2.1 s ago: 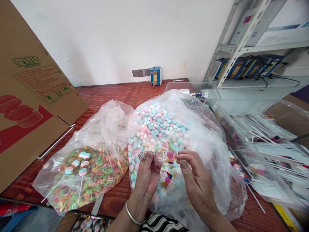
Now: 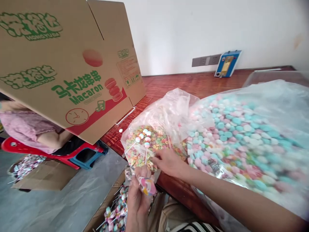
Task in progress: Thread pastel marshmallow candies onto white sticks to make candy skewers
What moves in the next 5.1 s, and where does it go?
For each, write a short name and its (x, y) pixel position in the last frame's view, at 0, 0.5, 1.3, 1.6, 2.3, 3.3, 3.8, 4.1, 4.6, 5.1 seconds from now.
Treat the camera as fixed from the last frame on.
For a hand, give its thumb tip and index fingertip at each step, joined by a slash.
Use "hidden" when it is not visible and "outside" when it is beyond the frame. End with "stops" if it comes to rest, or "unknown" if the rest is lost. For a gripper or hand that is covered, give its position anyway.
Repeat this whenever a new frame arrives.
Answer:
marshmallow skewer with red gummy rings: (147, 139) (161, 138) (283, 185) (287, 193) (269, 191) (267, 185) (258, 185) (256, 182) (255, 178) (262, 176)
clear printed candy wrapper: (144, 183) (144, 161) (223, 149) (234, 156) (241, 157) (243, 157) (238, 160) (237, 159) (240, 156) (246, 153)
clear printed candy wrapper: hidden hidden (254, 184) (259, 186) (265, 192) (265, 195) (259, 197) (259, 197) (266, 200) (275, 200)
left hand: (134, 175)/(139, 179) (138, 156)/(141, 160) (226, 145)/(219, 150) (239, 151)/(230, 156) (247, 150)/(245, 153) (253, 153)/(246, 151) (245, 152)/(245, 156) (240, 150)/(244, 153) (244, 151)/(249, 159) (251, 149)/(260, 161)
right hand: (153, 157)/(157, 164) (176, 149)/(175, 156) outside outside outside outside (287, 225)/(275, 211) (290, 221)/(274, 209) (283, 218)/(271, 205) (295, 202)/(273, 213)

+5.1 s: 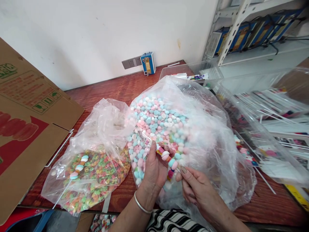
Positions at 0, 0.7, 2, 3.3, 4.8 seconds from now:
marshmallow skewer with red gummy rings: (167, 157) (170, 154) (169, 152) (172, 151) (169, 150)
clear printed candy wrapper: (153, 145) (158, 142) (160, 143) (164, 142) (161, 139)
clear printed candy wrapper: (170, 174) (153, 159) (170, 171) (154, 160) (172, 171)
left hand: (155, 140)/(162, 146) (164, 143)/(171, 145) (154, 136)/(159, 135) (166, 137)/(169, 136) (162, 134)/(165, 134)
right hand: (181, 166)/(177, 179) (181, 167)/(178, 172) (182, 167)/(182, 177) (183, 164)/(179, 166) (181, 166)/(179, 174)

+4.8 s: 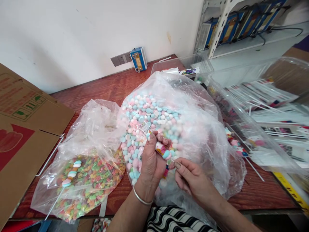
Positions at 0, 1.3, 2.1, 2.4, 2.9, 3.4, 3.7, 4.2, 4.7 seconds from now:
marshmallow skewer with red gummy rings: (161, 149) (166, 144) (165, 138) (162, 136) (159, 135) (164, 146) (133, 134) (142, 145) (148, 145)
clear printed candy wrapper: (153, 139) (162, 140) (164, 136) (162, 136) (159, 135) (164, 148) (134, 135) (142, 147) (147, 147)
clear printed candy wrapper: (165, 170) (151, 159) (153, 162) (151, 160) (147, 159) (152, 158) (162, 167) (160, 168) (159, 169)
gold twist tie: hidden hidden hidden hidden hidden hidden (201, 184) (194, 185) (186, 177)
left hand: (154, 134)/(156, 133) (166, 140)/(174, 141) (176, 146)/(186, 147) (174, 146)/(175, 141) (170, 145)/(169, 142) (177, 163)/(180, 163) (151, 149)/(148, 148) (146, 158)/(148, 158) (145, 158)/(148, 163)
right hand: (174, 164)/(172, 173) (178, 158)/(178, 170) (177, 155)/(173, 160) (178, 156)/(175, 164) (173, 154)/(173, 153) (173, 160)/(179, 181) (210, 165)/(208, 170) (200, 181)/(200, 186) (198, 182)/(198, 188)

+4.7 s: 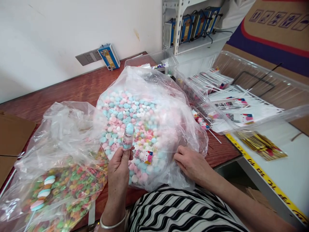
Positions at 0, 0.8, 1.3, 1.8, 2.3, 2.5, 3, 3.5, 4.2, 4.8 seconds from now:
marshmallow skewer with red gummy rings: (128, 137) (159, 133) (158, 130) (150, 121) (155, 122) (148, 120) (141, 168) (129, 150) (109, 168) hidden
clear printed candy wrapper: (128, 139) (158, 133) (158, 130) (149, 123) (155, 123) (148, 121) (141, 164) (131, 150) (110, 169) hidden
clear printed candy wrapper: (142, 156) (130, 150) (130, 150) (129, 150) (130, 150) (129, 149) (145, 139) (138, 144) (129, 151) (133, 152)
gold twist tie: (168, 156) (154, 147) (153, 143) (153, 139) (153, 141) (151, 141) (151, 147) (150, 157) hidden hidden
left hand: (127, 149)/(132, 153) (151, 146)/(153, 143) (150, 144)/(154, 138) (152, 137)/(152, 137) (149, 141)/(155, 138) (149, 139)/(154, 137) (146, 141)/(153, 148) (140, 147)/(150, 139) (126, 171)/(128, 158) (108, 219)/(113, 213)
right hand: (178, 158)/(179, 163) (158, 140)/(161, 147) (156, 145)/(157, 150) (152, 138)/(154, 138) (155, 139)/(156, 143) (154, 139)/(152, 140) (153, 147)/(154, 151) (153, 154)/(152, 159) (138, 157)/(138, 162) (145, 150)/(145, 154)

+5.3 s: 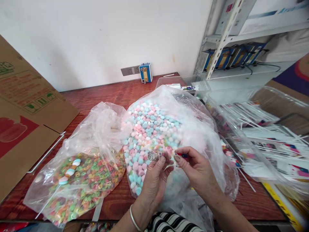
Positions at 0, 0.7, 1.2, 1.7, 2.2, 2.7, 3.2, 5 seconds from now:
clear printed candy wrapper: (163, 157) (160, 162) (155, 159) (157, 160) (157, 161) (155, 160) (149, 162) hidden
left hand: (163, 157)/(165, 154) (158, 155)/(156, 162) (151, 153)/(151, 161) (159, 156)/(157, 158) (157, 155)/(157, 157) (157, 157)/(158, 161) (149, 158)/(149, 164) unknown
right hand: (175, 157)/(175, 154) (172, 160)/(174, 173) (173, 167)/(168, 160) (166, 164)/(160, 164) (163, 173)/(161, 166) (164, 170)/(163, 164) (169, 171)/(166, 162) unknown

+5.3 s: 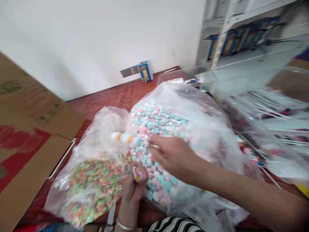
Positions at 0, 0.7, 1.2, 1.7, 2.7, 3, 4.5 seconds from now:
marshmallow skewer with orange gummy rings: (127, 138) (168, 163) (171, 169) (178, 168) (180, 163) (180, 162) (176, 159)
clear printed candy wrapper: (135, 171) (141, 160) (144, 161) (154, 153) (159, 150) (161, 149) (163, 146)
left hand: (135, 171)/(136, 172) (141, 158)/(142, 159) (147, 159)/(148, 161) (156, 151)/(155, 152) (164, 147)/(163, 148) (167, 147)/(165, 148) (165, 147)/(173, 149)
right hand: (150, 147)/(149, 147) (197, 181)/(187, 171) (205, 187)/(196, 178) (201, 184)/(199, 194) (200, 182)/(205, 195) (197, 179)/(197, 188) (192, 171)/(190, 182)

